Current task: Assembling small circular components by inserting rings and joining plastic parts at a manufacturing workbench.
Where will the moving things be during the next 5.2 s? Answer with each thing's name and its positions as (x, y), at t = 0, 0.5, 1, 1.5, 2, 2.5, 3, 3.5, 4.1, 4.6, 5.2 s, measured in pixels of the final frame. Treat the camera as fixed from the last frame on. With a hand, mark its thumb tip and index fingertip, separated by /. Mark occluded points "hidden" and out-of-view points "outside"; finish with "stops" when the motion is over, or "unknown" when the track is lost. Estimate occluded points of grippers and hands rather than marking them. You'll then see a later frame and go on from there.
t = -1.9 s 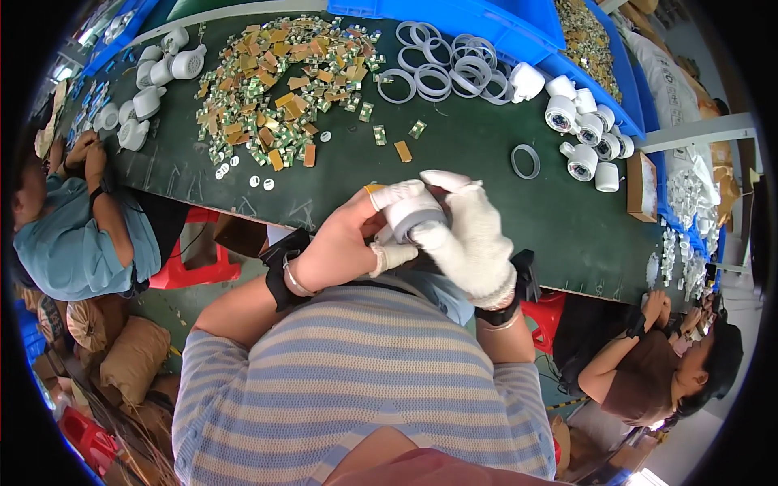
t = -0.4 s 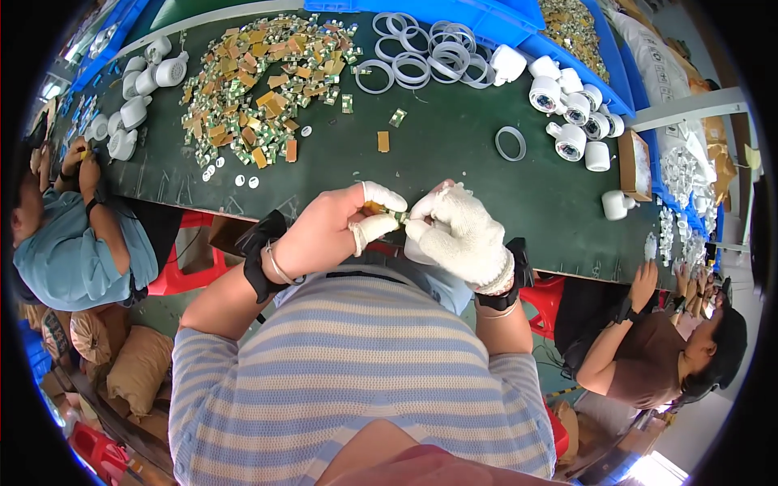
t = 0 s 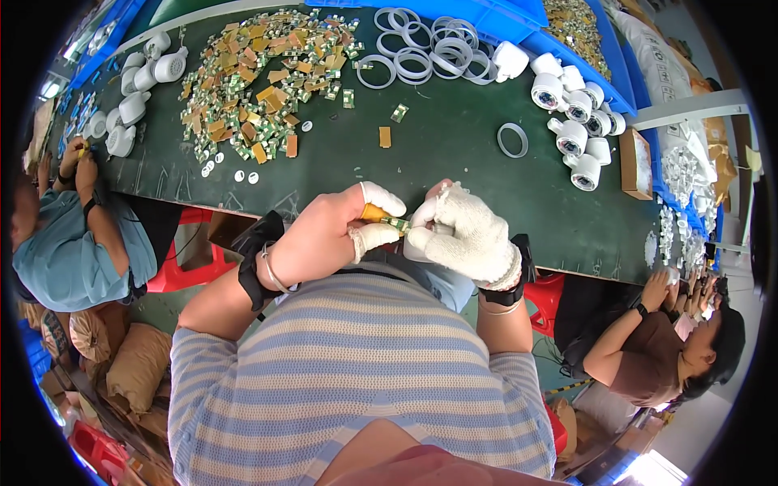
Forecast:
white camera housing: (422, 239) (424, 236) (423, 233) (420, 220) (413, 218) (411, 217) (401, 213) (175, 153) hidden hidden hidden
white camera housing: (585, 173) (585, 173) (585, 173) (585, 173) (585, 173) (585, 173) (585, 173) (585, 173) (501, 191) (358, 199) (357, 214)
gray plastic ring: hidden hidden (418, 212) (413, 203) (409, 203) (407, 201) (397, 200) hidden hidden hidden hidden
gray plastic ring: (512, 140) (512, 140) (512, 140) (512, 140) (512, 140) (512, 140) (512, 140) (512, 140) (512, 140) (478, 140) (400, 199)
small circuit board: (397, 225) (404, 227) (398, 227) (399, 220) (392, 217) (390, 216) (380, 223) hidden hidden hidden hidden
left hand: (389, 237)/(395, 214) (393, 239)/(395, 220) (391, 242)/(395, 222) (389, 233)/(393, 214) (384, 226)/(388, 208) (383, 225)/(387, 206) (384, 233)/(385, 218) (149, 130)/(147, 117) (400, 235)/(408, 165) (370, 236)/(369, 171) (339, 230)/(385, 199)
right hand: (417, 237)/(422, 228) (419, 241)/(424, 233) (422, 233)/(425, 227) (418, 229)/(420, 220) (412, 223)/(417, 217) (409, 226)/(411, 216) (399, 229)/(406, 220) (433, 201)/(433, 177) (485, 210)/(522, 172) (481, 169)/(486, 161) (441, 205)/(434, 196)

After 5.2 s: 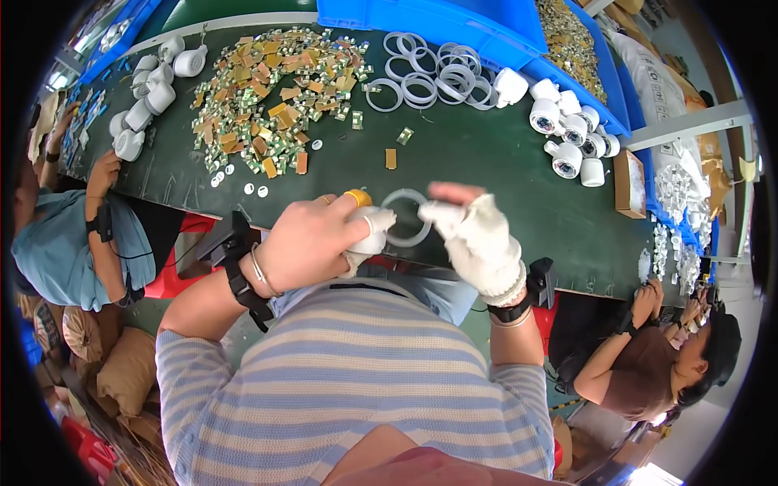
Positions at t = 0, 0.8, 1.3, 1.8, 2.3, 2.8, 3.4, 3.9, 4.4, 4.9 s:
white camera housing: (366, 231) (379, 220) (392, 200) (390, 205) (397, 195) (396, 201) (407, 237) (461, 200) (466, 191) (431, 252)
gray plastic ring: (405, 217) (419, 191) (402, 225) (398, 225) (402, 212) (404, 226) (412, 251) (468, 195) (470, 180) hidden
small circuit board: (390, 158) (390, 158) (390, 158) (390, 158) (390, 158) (390, 158) (390, 158) (393, 164) (395, 170) (403, 229)
left hand: (345, 246)/(390, 217) (383, 236)/(390, 184) (387, 257)/(383, 164) (392, 258)/(383, 168) (398, 242)/(386, 164) (396, 259)/(383, 168) (404, 279)/(415, 214) (397, 182)/(393, 156) (384, 169)/(390, 166) (390, 237)/(399, 218)
right hand: (442, 224)/(436, 216) (423, 230)/(424, 215) (431, 234)/(425, 217) (428, 234)/(424, 214) (423, 228)/(432, 192) (426, 248)/(434, 220) (396, 258)/(418, 207) (454, 165)/(471, 172) (434, 207)/(437, 197) (422, 235)/(425, 228)

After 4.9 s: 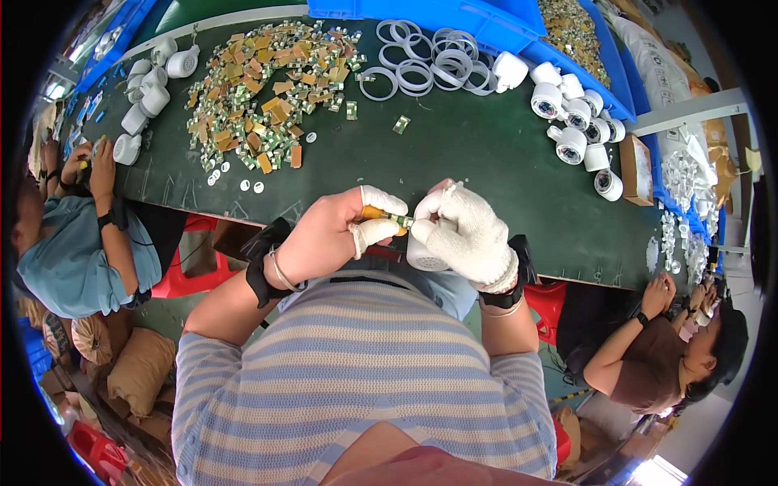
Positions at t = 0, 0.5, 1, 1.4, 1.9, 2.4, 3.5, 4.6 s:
white camera housing: (428, 245) (430, 246) (431, 245) (432, 231) (417, 226) (414, 218) (149, 135) (149, 135)
white camera housing: (570, 146) (570, 146) (570, 146) (570, 146) (570, 146) (570, 146) (369, 190) (393, 194)
gray plastic ring: (378, 83) (378, 83) (378, 83) (378, 83) (378, 83) (378, 83) (377, 82) (394, 223)
small circuit board: (400, 221) (402, 226) (398, 234) (403, 232) (392, 237) (376, 227) hidden hidden
left hand: (388, 229)/(398, 209) (389, 238)/(395, 215) (391, 247)/(398, 224) (393, 244)/(397, 226) (383, 245)/(388, 232) (365, 231)/(368, 215) (369, 207)/(363, 156) (387, 258)/(377, 156)
right hand: (421, 226)/(424, 219) (424, 234)/(428, 226) (420, 240)/(426, 234) (417, 236)/(424, 233) (405, 245)/(410, 234) (396, 239)/(397, 215) (374, 117)/(379, 96) (424, 232)/(422, 212)

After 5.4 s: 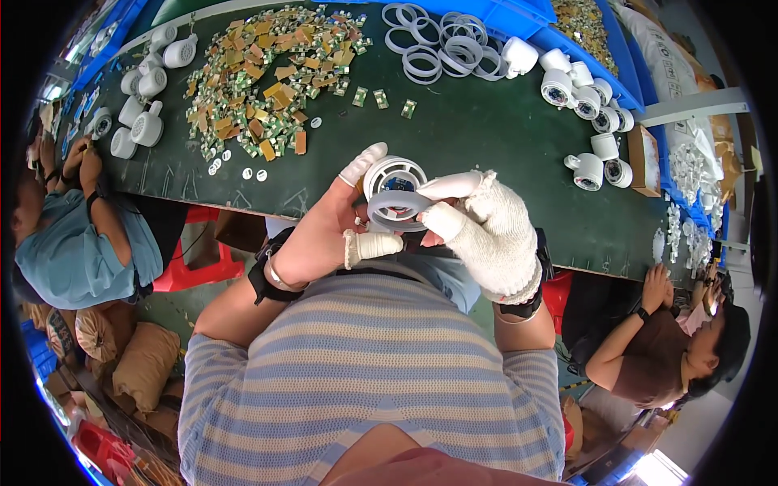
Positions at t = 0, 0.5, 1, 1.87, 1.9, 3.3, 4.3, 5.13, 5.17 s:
white camera housing: (395, 186) (394, 187) (425, 212) (469, 155) (461, 158) (424, 205) (172, 72) stops
white camera housing: (587, 171) (587, 171) (587, 171) (587, 171) (587, 171) (587, 171) (590, 168) (336, 194) (335, 194)
gray plastic ring: (401, 210) (399, 208) (422, 223) (474, 148) (468, 150) (416, 194) (170, 70) stops
gray plastic ring: (422, 63) (422, 63) (422, 63) (422, 63) (422, 63) (422, 63) (422, 63) (439, 86) (444, 90)
gray plastic ring: (422, 69) (422, 69) (422, 69) (422, 69) (422, 69) (422, 69) (422, 69) (439, 91) (442, 88)
small circuit board: (408, 108) (408, 108) (408, 108) (427, 157) (425, 160) (407, 217) hidden hidden hidden
left hand: (396, 250)/(380, 148) (395, 245)/(381, 147) (423, 257)/(438, 191) (413, 165)/(416, 147) (410, 173)/(414, 155) (395, 226)/(396, 212) (279, 135)/(254, 74) (336, 203)/(339, 164) (337, 206)/(337, 163)
right hand: (427, 216)/(423, 197) (426, 215)/(422, 196) (405, 214)/(428, 177) (459, 181)/(462, 178) (461, 181)/(464, 178) (418, 223)/(426, 212) (586, 166)/(609, 152) (436, 107)/(443, 97) (441, 111)/(449, 101)

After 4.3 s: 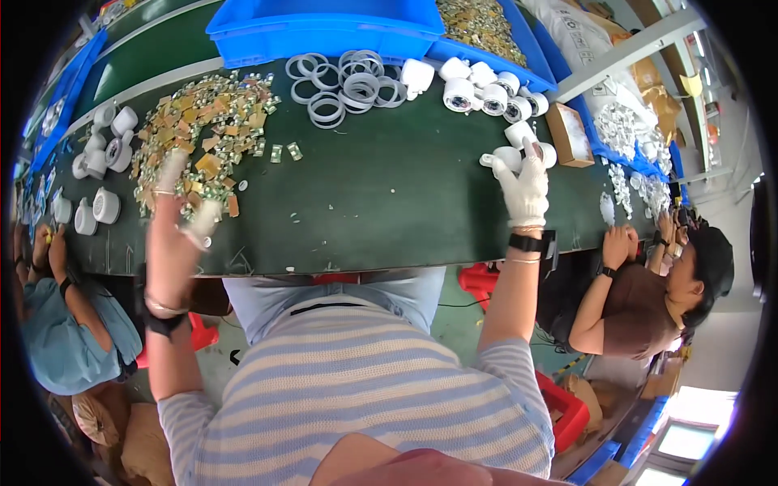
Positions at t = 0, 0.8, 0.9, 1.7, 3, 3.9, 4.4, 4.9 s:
white camera housing: (507, 160) (264, 249) (263, 250) (325, 261) (314, 223) (314, 233) (352, 225) (374, 204)
gray plastic ring: (326, 109) (343, 129) (347, 132) (360, 262) (327, 245) (321, 241) (360, 234) (377, 194)
gray plastic ring: (326, 115) (345, 133) (345, 129) (350, 141) stops
small circuit board: (276, 153) (276, 153) (276, 153) (276, 153) (276, 153) (276, 153) (276, 153) (297, 191)
left hand: (214, 205)/(183, 154) (269, 256)/(268, 220) (271, 258)/(266, 220) (312, 280)/(338, 245) (326, 269)/(309, 190) (341, 275)/(313, 196) (349, 246)/(336, 197) (281, 164)/(274, 152)
right hand: (502, 160)/(523, 140) (346, 147)/(350, 137) (350, 150)/(355, 139) (365, 211)/(341, 211) (363, 247)/(356, 232) (362, 234)/(359, 202) (352, 209)/(360, 200) (365, 224)/(367, 209)

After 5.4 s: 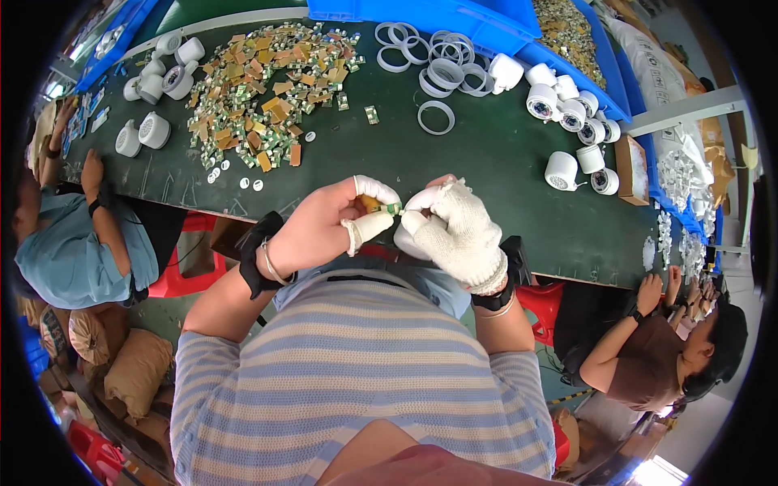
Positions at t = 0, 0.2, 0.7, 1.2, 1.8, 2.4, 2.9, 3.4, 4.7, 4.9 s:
white camera housing: (415, 236) (411, 237) (411, 228) (416, 227) (395, 222) (152, 100) (156, 114) stops
white camera housing: (560, 170) (560, 170) (560, 170) (560, 170) (560, 170) (560, 170) (429, 167) (309, 166) (371, 180) (379, 183)
gray plastic ring: (436, 190) (427, 196) (404, 213) (405, 213) (394, 211) (229, 140) (152, 111) stops
gray plastic ring: (435, 117) (435, 117) (435, 117) (435, 117) (435, 117) (435, 117) (435, 117) (418, 136) (402, 214) (393, 212)
small circuit board: (390, 209) (390, 215) (392, 226) (397, 227) hidden hidden hidden hidden hidden hidden
left hand: (382, 223)/(391, 202) (381, 231)/(389, 211) (378, 237)/(381, 220) (384, 237)/(386, 221) (383, 237)/(384, 224) (146, 112)/(146, 100) (375, 202)/(372, 160) (311, 174)/(314, 131) (368, 178)/(374, 147) (360, 190)/(379, 153)
right hand: (413, 218)/(416, 211) (409, 224)/(412, 219) (411, 231)/(413, 224) (412, 236)/(417, 224) (403, 236)/(407, 228) (494, 166)/(503, 154) (412, 194)/(444, 148) (432, 160)/(433, 157) (436, 224)/(428, 206) (416, 230)/(415, 206)

